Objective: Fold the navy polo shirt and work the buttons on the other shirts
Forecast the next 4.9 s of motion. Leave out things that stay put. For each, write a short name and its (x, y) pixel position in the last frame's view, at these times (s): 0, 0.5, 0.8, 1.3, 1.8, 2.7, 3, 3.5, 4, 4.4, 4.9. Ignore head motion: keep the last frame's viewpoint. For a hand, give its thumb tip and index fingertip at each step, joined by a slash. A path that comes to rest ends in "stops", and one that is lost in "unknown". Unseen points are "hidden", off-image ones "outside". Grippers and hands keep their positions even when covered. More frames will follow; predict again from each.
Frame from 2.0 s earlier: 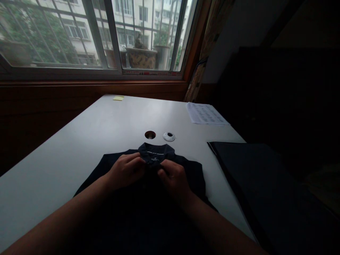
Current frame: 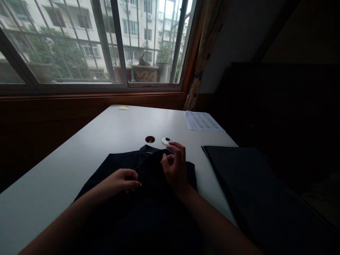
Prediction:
left hand: (141, 185)/(139, 184) (136, 189)/(134, 189) (137, 185)/(136, 186) (139, 183)/(137, 184) (138, 183)/(137, 183) (138, 180)/(137, 182) (137, 181)/(137, 182) (134, 180)/(142, 175) (136, 179)/(138, 181) (132, 178)/(131, 180) (132, 176)/(130, 180)
right hand: (166, 156)/(166, 148) (141, 192)/(139, 192) (141, 187)/(140, 187) (140, 184)/(141, 183) (138, 183)/(142, 183) (139, 180)/(142, 182) (145, 181)/(140, 169) (145, 179)/(143, 179) (146, 177)/(144, 178) (147, 176)/(145, 176) (147, 177)/(143, 179)

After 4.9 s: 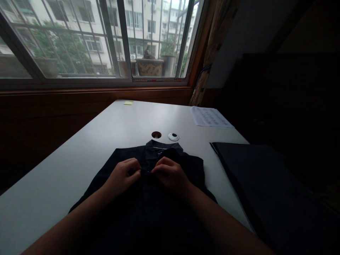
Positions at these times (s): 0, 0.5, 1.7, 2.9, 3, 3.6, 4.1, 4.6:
left hand: (140, 171)/(138, 174) (141, 174)/(145, 171) (141, 176)/(144, 177) (134, 166)/(134, 168) (133, 165)/(134, 166) (129, 161)/(131, 159) (143, 180)/(142, 179) (144, 179)/(142, 181)
right hand: (156, 172)/(152, 175) (154, 174)/(150, 174) (152, 178)/(153, 178) (165, 166)/(165, 167) (164, 166)/(161, 164) (164, 159)/(161, 158) (163, 159)/(163, 158) (165, 157)/(162, 152)

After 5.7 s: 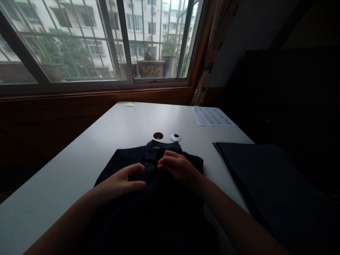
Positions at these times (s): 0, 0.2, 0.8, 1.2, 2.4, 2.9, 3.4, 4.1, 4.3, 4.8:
left hand: (145, 182)/(147, 177) (145, 183)/(149, 174) (146, 174)/(140, 172) (148, 176)/(142, 175) (143, 172)/(139, 169) (143, 173)/(145, 166) (140, 166)/(144, 160) (131, 163)/(136, 159) (147, 190)/(150, 173) (147, 177)/(151, 178)
right hand: (159, 166)/(159, 170) (160, 165)/(161, 169) (160, 170)/(155, 162) (156, 176)/(149, 176) (169, 168)/(164, 168) (167, 171)/(165, 172) (167, 169)/(166, 172) (167, 158)/(164, 157) (169, 158)/(163, 156) (161, 173)/(155, 170)

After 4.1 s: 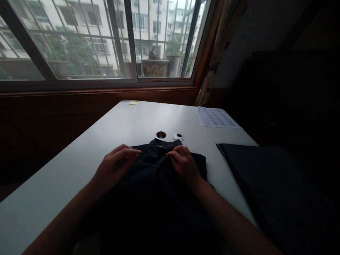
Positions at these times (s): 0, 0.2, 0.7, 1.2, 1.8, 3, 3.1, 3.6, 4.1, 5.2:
left hand: (136, 159)/(141, 156) (151, 186)/(154, 170) (151, 174)/(155, 175) (152, 175)/(152, 181) (152, 175)/(152, 177) (149, 173)/(148, 176) (149, 173)/(149, 176) (146, 167)/(146, 170) (146, 167)/(148, 170) (147, 169)/(148, 173)
right hand: (171, 156)/(167, 155) (173, 156)/(167, 154) (165, 170)/(160, 167) (162, 173)/(155, 171) (162, 176)/(159, 179) (163, 172)/(159, 165) (162, 172)/(159, 167) (170, 169)/(163, 169) (160, 180)/(158, 175) (165, 172)/(160, 172)

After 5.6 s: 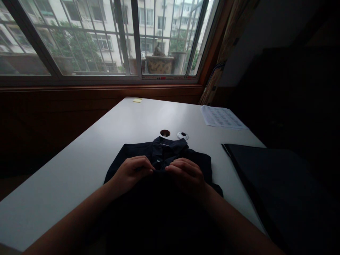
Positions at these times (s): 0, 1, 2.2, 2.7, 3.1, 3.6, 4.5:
left hand: (153, 170)/(152, 175) (154, 182)/(159, 181) (153, 182)/(154, 182) (155, 182)/(156, 182) (154, 181)/(158, 179) (153, 180)/(158, 178) (150, 164)/(150, 166)
right hand: (171, 172)/(166, 172) (167, 177)/(164, 179) (164, 181)/(161, 181) (168, 181)/(164, 181) (168, 178)/(165, 178) (168, 174)/(167, 175) (177, 156)/(171, 154)

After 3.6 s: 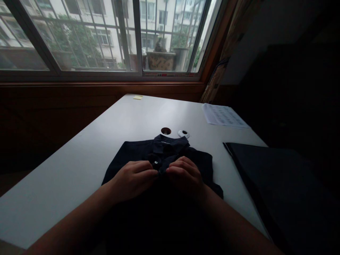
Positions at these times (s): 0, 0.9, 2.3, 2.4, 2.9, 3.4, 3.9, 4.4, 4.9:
left hand: (154, 179)/(159, 176) (150, 162)/(150, 164) (146, 158)/(148, 154) (145, 157)/(147, 154) (144, 155)/(148, 154) (159, 181)/(163, 167) (156, 177)/(162, 177) (161, 176)/(163, 175) (157, 180)/(165, 178)
right hand: (169, 173)/(168, 174) (178, 155)/(172, 152) (185, 150)/(184, 150) (169, 166)/(173, 168) (173, 166)/(174, 169) (174, 176)/(176, 178) (176, 173)/(182, 174) (170, 174)/(173, 172) (170, 173)/(172, 175)

